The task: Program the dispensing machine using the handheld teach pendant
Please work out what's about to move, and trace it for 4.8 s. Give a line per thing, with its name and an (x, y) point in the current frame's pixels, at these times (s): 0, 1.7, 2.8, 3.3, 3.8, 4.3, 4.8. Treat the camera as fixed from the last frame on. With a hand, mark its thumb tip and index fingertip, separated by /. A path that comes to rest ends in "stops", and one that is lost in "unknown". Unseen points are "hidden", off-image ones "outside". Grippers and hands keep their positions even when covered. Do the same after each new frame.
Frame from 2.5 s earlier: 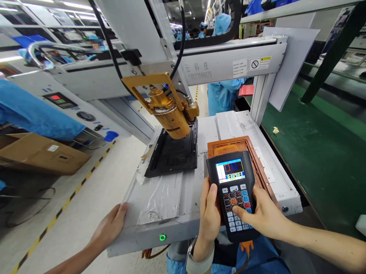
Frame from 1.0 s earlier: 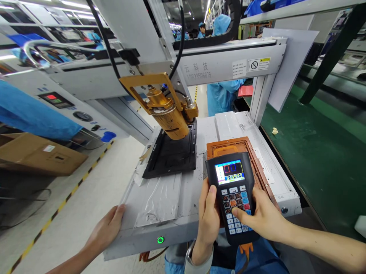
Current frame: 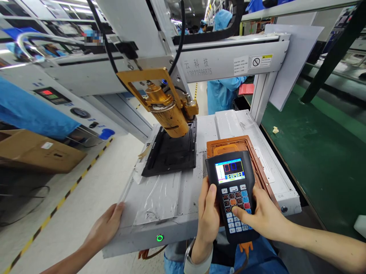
left hand: (209, 184)/(214, 172) (216, 188)/(214, 170) (208, 184)/(212, 171) unknown

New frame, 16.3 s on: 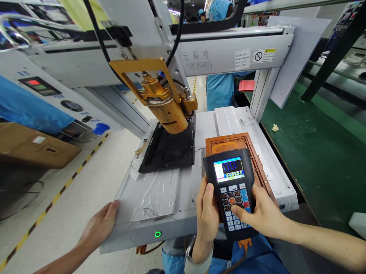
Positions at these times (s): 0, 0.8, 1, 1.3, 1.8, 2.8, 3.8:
left hand: (208, 183)/(213, 167) (209, 182)/(214, 167) (208, 181)/(212, 166) (208, 182)/(212, 166) (209, 183)/(213, 167) (217, 187)/(216, 168) (223, 187)/(218, 172)

